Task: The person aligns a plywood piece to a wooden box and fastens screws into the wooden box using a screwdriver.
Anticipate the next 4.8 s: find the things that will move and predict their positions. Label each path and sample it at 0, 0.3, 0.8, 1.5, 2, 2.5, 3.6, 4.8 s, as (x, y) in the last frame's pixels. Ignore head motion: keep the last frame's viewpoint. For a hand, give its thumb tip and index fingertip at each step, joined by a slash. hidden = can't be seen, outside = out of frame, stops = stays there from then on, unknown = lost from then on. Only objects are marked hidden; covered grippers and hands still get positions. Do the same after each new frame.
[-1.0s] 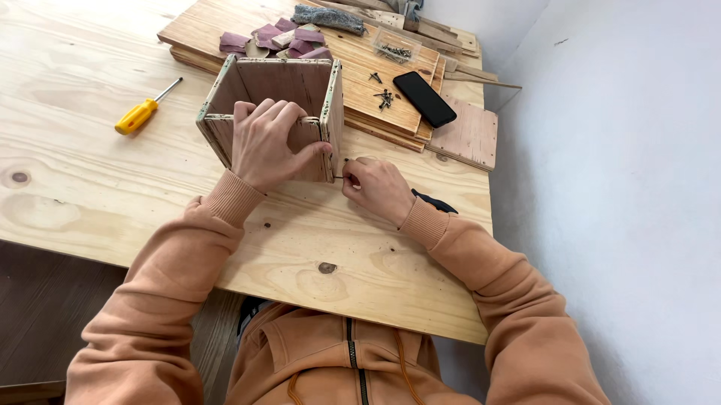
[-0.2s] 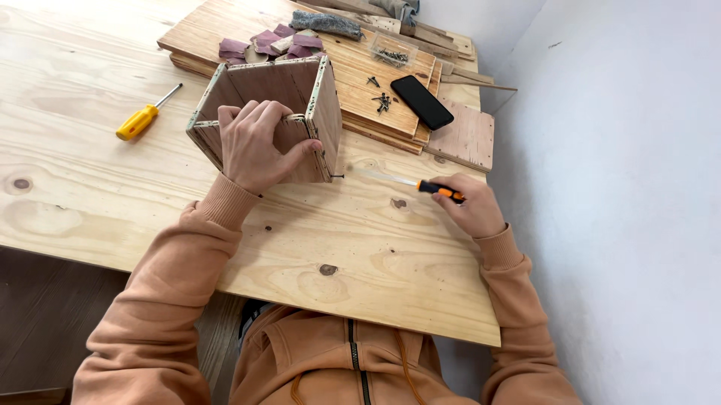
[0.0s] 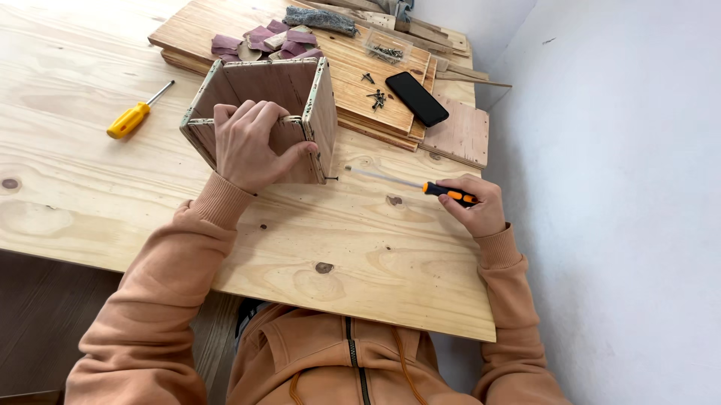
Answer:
black and orange screwdriver: (426, 188) (422, 196) (419, 196) (417, 197) (413, 194) (409, 192) stops
left hand: (319, 146)/(285, 122) (320, 150)/(288, 126) (322, 152)/(290, 129) (324, 155)/(292, 132) (324, 159)/(292, 135) (322, 159)/(291, 134) (320, 154)/(288, 130) (324, 158)/(294, 135)
right hand: (440, 192)/(438, 181) (435, 199)/(436, 188) (433, 200)/(433, 189) (433, 201)/(432, 190) (431, 201)/(439, 186) (450, 186)/(451, 174) stops

